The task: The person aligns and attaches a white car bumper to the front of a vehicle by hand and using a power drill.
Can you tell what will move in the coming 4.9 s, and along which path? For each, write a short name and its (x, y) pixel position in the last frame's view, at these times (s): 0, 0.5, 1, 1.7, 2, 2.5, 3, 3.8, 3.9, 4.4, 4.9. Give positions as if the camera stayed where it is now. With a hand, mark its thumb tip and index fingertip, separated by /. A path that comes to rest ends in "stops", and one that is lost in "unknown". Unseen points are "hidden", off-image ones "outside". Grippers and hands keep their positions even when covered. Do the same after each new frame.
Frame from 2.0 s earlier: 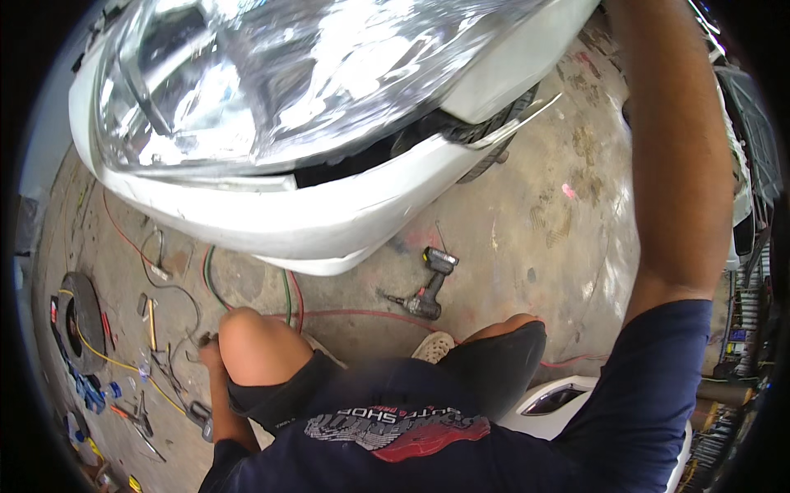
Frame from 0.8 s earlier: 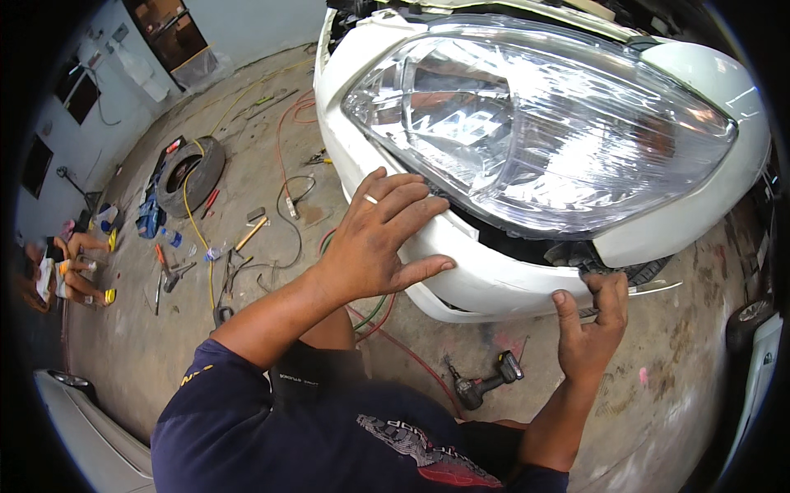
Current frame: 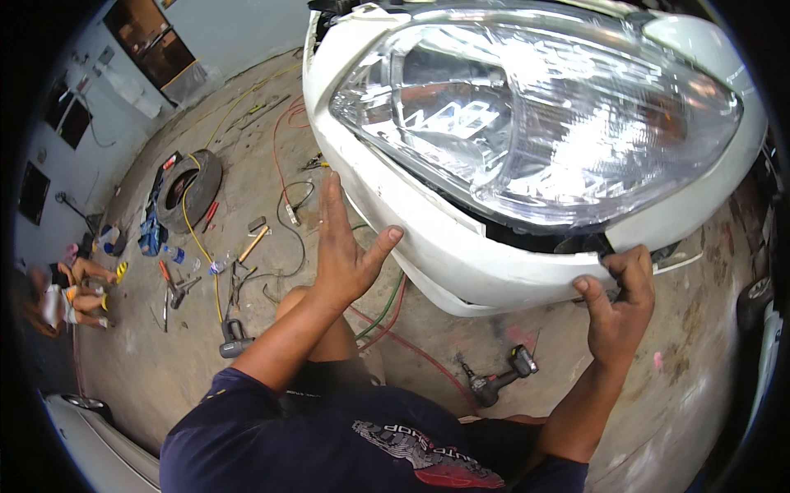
white car front bumper: (426, 246) (442, 246) (473, 251) (460, 282) (430, 271) (422, 262) (416, 288) (421, 284) (421, 279) (428, 257) (464, 263)
left hand: (399, 231)/(339, 174) (400, 205)/(355, 167) (395, 165)/(347, 142) (407, 260)/(390, 211) (489, 331)/(504, 319) (502, 323)/(488, 321) (507, 334)/(505, 316) (529, 318)/(522, 312) (527, 320)/(521, 313) (541, 304)/(539, 303) (421, 259)/(423, 266)
right hand: (572, 279)/(605, 271) (583, 266)/(608, 262) (598, 274)/(624, 263) (533, 293)/(559, 265) (526, 290)/(542, 269) (533, 276)/(537, 268) (519, 291)/(527, 278) (537, 318)/(555, 297) (550, 312)/(569, 294) (570, 267)/(597, 276) (579, 261)/(604, 272)

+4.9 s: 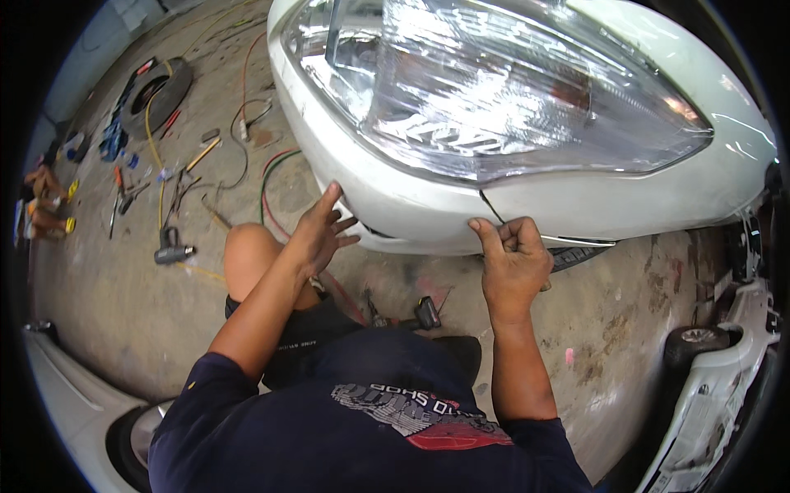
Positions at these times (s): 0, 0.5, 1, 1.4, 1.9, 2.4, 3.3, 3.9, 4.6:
white car front bumper: (389, 203) (393, 209) (395, 211) (393, 206) (391, 208) (388, 214) (401, 221) (404, 210) (394, 206)
left hand: (327, 184)/(338, 195) (305, 160)/(345, 182) (308, 154)/(344, 189) (310, 163)/(346, 190) (307, 165)/(347, 190) (304, 163)/(341, 188) (436, 243)/(320, 172) (450, 227)/(320, 158) (436, 211)/(334, 147)
right hand: (474, 221)/(500, 240) (461, 221)/(494, 238) (458, 223)/(492, 239) (458, 225)/(492, 241) (458, 224)/(489, 238) (467, 256)/(458, 208) (477, 273)/(453, 225) (474, 282)/(463, 220) (493, 280)/(503, 263)

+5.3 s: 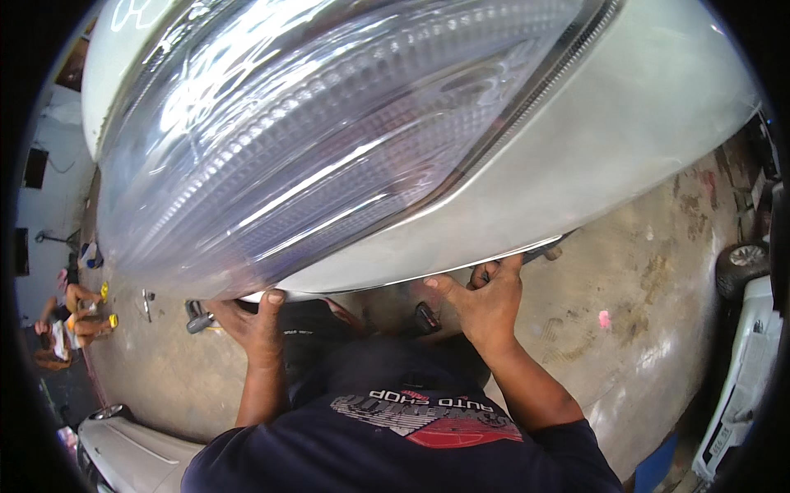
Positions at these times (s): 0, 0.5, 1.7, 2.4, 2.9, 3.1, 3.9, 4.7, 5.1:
white car front bumper: (253, 298) (251, 294) (316, 301) (344, 287) (297, 265) (293, 262) (259, 284) (354, 335) (331, 343)
left hand: (279, 291)/(216, 266) (268, 291)/(211, 264) (296, 289)/(189, 257) (315, 307)/(278, 277) (391, 414)/(391, 413) (419, 416)/(417, 410) (381, 325)/(366, 329) (299, 346)/(283, 327) (279, 335)/(275, 326)
right hand: (426, 278)/(488, 251) (381, 286)/(488, 253) (438, 268)/(503, 246) (492, 230)/(494, 220) (465, 239)/(492, 231) (456, 241)/(490, 228) (471, 243)/(484, 237) (462, 294)/(471, 279) (474, 314)/(481, 305)

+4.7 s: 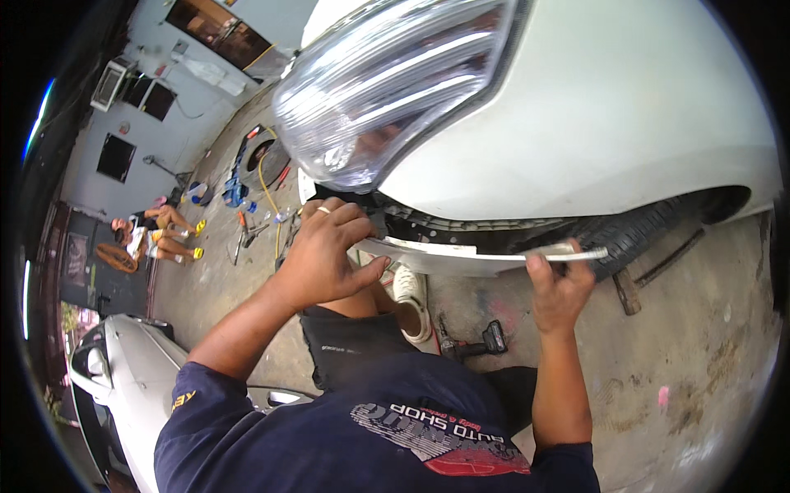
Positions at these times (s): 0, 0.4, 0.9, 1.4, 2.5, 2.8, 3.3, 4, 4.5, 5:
white car front bumper: (426, 261) (403, 261) (402, 260) (407, 266) (405, 252) (397, 248) (406, 246) (434, 257) (413, 220) (387, 229)
left hand: (376, 258)/(370, 237) (365, 239)/(363, 237) (348, 247)/(361, 239) (359, 242)/(376, 233) (420, 236)/(421, 229) (418, 236)/(421, 224) (424, 232)/(423, 221) (386, 260)/(357, 202) (417, 237)/(337, 213) (415, 241)/(332, 212)
right hand: (528, 254)/(540, 251) (534, 274)/(544, 276) (536, 273)/(548, 273) (558, 258)/(568, 246) (566, 258)/(579, 250) (563, 258)/(577, 248) (565, 252)/(581, 246) (554, 245)/(568, 242) (563, 244)/(578, 239) (555, 253)/(574, 254)

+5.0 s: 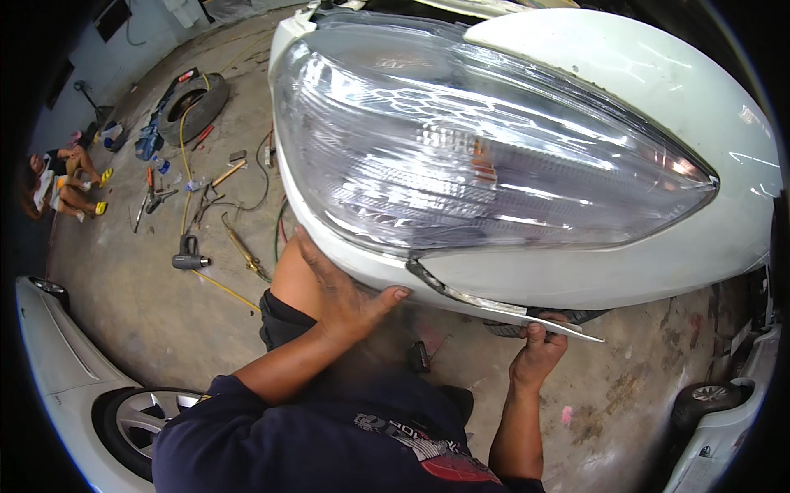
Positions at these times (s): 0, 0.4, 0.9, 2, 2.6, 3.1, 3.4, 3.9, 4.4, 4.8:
left hand: (406, 295)/(297, 232) (398, 305)/(291, 242) (403, 307)/(300, 241) (392, 302)/(273, 215) (398, 295)/(268, 204) (399, 290)/(272, 195) (405, 293)/(276, 195) (401, 286)/(279, 192) (391, 269)/(289, 216) (394, 268)/(291, 213)
right hand: (530, 319)/(540, 319) (529, 326)/(536, 314) (529, 330)/(540, 319) (526, 315)/(532, 313) (424, 408)/(445, 400) (366, 355)/(386, 347) (406, 339)/(407, 300) (428, 328)/(415, 270) (422, 329)/(410, 269) (431, 335)/(419, 274)

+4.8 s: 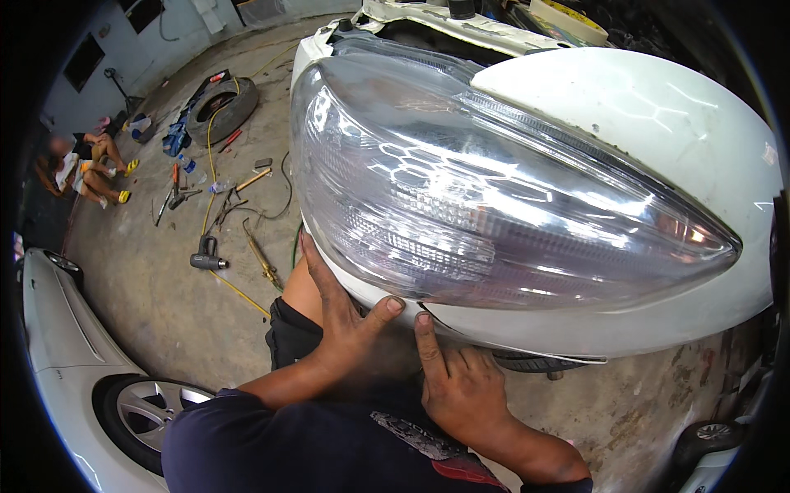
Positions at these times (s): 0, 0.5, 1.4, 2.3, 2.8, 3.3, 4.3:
white car front bumper: (364, 295) (365, 295) (380, 282) (378, 293) (366, 288) (367, 287) (377, 290)
left hand: (402, 305)/(305, 238) (404, 302)/(306, 236) (417, 303)/(315, 236) (413, 311)/(313, 234) (402, 303)/(312, 229) (397, 296)/(321, 222) (419, 447)/(436, 448)
right hand: (433, 371)/(425, 313) (411, 379)/(399, 328) (427, 376)/(429, 324) (431, 358)/(428, 315) (420, 347)/(407, 309) (376, 376)/(388, 371) (517, 334)/(541, 343)

